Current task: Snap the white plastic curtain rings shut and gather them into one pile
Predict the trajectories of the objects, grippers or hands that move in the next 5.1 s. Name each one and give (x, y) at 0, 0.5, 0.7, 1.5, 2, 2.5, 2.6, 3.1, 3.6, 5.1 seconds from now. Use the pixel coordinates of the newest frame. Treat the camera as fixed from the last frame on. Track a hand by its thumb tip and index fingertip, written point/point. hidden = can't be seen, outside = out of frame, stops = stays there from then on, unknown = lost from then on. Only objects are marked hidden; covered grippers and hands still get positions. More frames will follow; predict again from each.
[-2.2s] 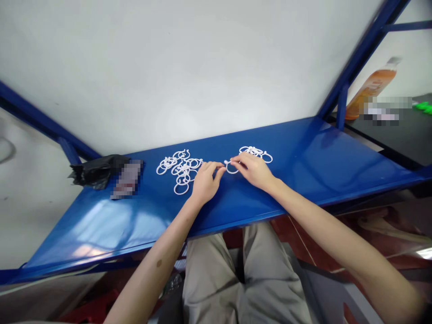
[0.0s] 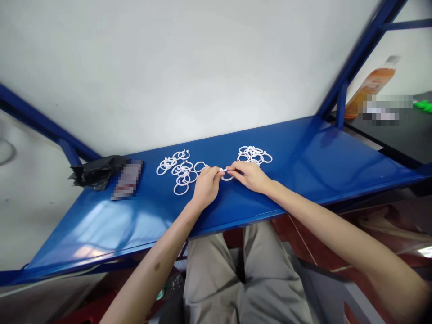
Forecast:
white plastic curtain ring: (227, 175) (234, 164) (255, 153) hidden hidden hidden hidden hidden hidden hidden
white plastic curtain ring: (200, 167) (200, 167) (201, 168) (206, 169) (214, 165) (224, 169) (226, 169) (226, 176) (234, 167) (253, 165)
left hand: (222, 171)/(221, 178) (221, 168)/(220, 167) (208, 169)/(203, 165) (210, 170)/(210, 171) (217, 170)/(218, 171) (221, 167)/(221, 167) (223, 168)/(222, 166) (222, 174)/(224, 175) (224, 172)/(226, 171) (202, 171)/(205, 168)
right hand: (229, 172)/(227, 174) (237, 159)/(234, 159) (260, 148)/(257, 147) (263, 153)/(261, 153) (254, 150)/(250, 150) (230, 170)/(227, 167) (231, 168)/(228, 166) (230, 176)/(227, 179) (232, 171)/(226, 172) (261, 145)/(257, 143)

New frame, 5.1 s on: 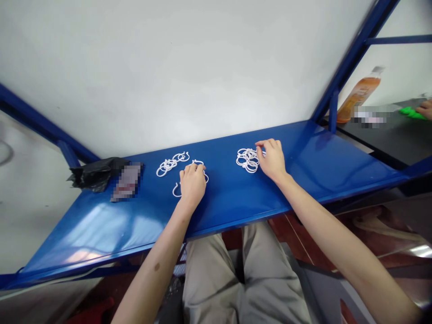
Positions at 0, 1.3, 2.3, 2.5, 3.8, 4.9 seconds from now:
white plastic curtain ring: (203, 178) (224, 176) (255, 171) (261, 170) (264, 166) hidden
white plastic curtain ring: hidden hidden (201, 171) (203, 174) (211, 177) (219, 174)
left hand: (201, 172)/(205, 169) (222, 173)/(222, 175) (209, 170)/(207, 164) (208, 172)/(205, 167) (207, 171)/(207, 171) (218, 168)/(218, 167)
right hand: (259, 147)/(255, 145) (226, 176)/(227, 178) (251, 175)/(251, 176) (265, 174)/(265, 176) (266, 168)/(262, 168) (222, 171)/(222, 173)

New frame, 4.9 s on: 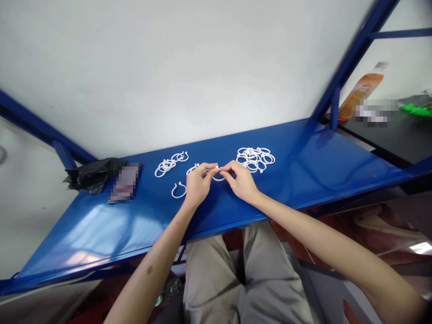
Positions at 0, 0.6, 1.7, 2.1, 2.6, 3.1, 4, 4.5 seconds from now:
white plastic curtain ring: hidden hidden (199, 170) (201, 165) (219, 167) (218, 174) (220, 178) (221, 174)
left hand: (217, 168)/(218, 167) (220, 172)/(222, 170) (203, 173)/(207, 171) (203, 167)/(208, 165) (222, 174)/(220, 175) (213, 169)/(216, 171) (217, 174)/(219, 175) (218, 173)/(221, 167)
right hand: (221, 171)/(222, 173) (223, 174)/(221, 177) (267, 158)/(268, 159) (270, 154)/(267, 154) (221, 166)/(221, 166) (221, 171)/(220, 167) (222, 177)/(219, 180) (223, 173)/(221, 174)

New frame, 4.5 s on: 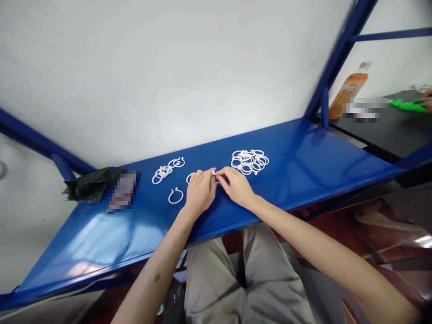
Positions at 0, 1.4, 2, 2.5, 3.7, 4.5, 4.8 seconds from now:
white plastic curtain ring: (192, 178) (204, 182) (213, 169) (216, 174) (214, 178) (262, 154) hidden
left hand: (212, 178)/(216, 171) (199, 173)/(202, 169) (211, 176)/(216, 169) (210, 175)/(213, 170) (208, 174)/(210, 178) (205, 178)/(208, 169) (206, 179)/(208, 171)
right hand: (217, 177)/(215, 178) (252, 149)/(249, 150) (218, 173)/(216, 164) (219, 172)/(222, 171) (218, 175)/(212, 177) (263, 150)/(263, 148) (260, 154)/(260, 154)

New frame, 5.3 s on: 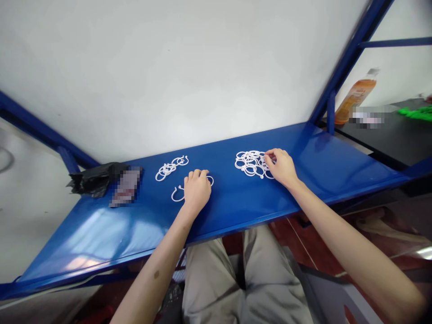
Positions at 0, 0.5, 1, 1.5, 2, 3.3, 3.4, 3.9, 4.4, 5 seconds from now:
white plastic curtain ring: (208, 181) (217, 180) (223, 177) (224, 182) (264, 156) hidden hidden hidden hidden hidden
white plastic curtain ring: (178, 194) (178, 194) (178, 194) (178, 194) (178, 194) (216, 173) (216, 174) (216, 178) (238, 161) hidden
left hand: (206, 178)/(210, 173) (214, 173)/(218, 169) (217, 174)/(219, 178) (219, 178)/(218, 184) (178, 182)/(177, 175) (211, 171)/(210, 168) (212, 173)/(211, 170) (213, 177)/(214, 181) (198, 160)/(197, 154) (191, 167)/(191, 161)
right hand: (266, 155)/(265, 157) (219, 177)/(215, 173) (226, 173)/(223, 173) (225, 178)/(223, 181) (263, 154)/(262, 153) (219, 174)/(216, 169) (221, 174)/(217, 172) (222, 178)/(213, 176) (240, 156)/(233, 152) (257, 148)/(255, 151)

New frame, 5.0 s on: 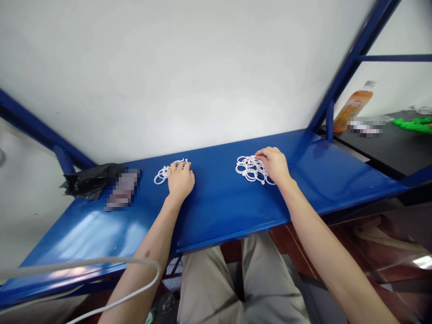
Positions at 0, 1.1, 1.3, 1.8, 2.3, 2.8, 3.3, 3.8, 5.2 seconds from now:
white plastic curtain ring: (185, 166) (220, 175) (222, 178) (224, 179) (229, 193) (227, 197) (235, 174) hidden hidden
bunch of white curtain rings: (163, 176) (163, 176) (163, 176) (163, 176) (163, 176) (163, 176) (163, 176) (163, 175) (187, 178)
left hand: (190, 171)/(191, 164) (226, 180)/(222, 186) (231, 186)/(226, 191) (219, 174)/(220, 176) (221, 184)/(222, 194) (220, 188)/(215, 196) (198, 168)/(197, 170) (175, 174)/(176, 173) (215, 182)/(213, 175)
right hand: (258, 153)/(255, 157) (226, 173)/(223, 170) (224, 177)/(224, 176) (224, 177)/(224, 176) (226, 186)/(226, 190) (225, 192)/(226, 197) (233, 168)/(231, 169) (241, 157)/(241, 152) (220, 184)/(219, 184)

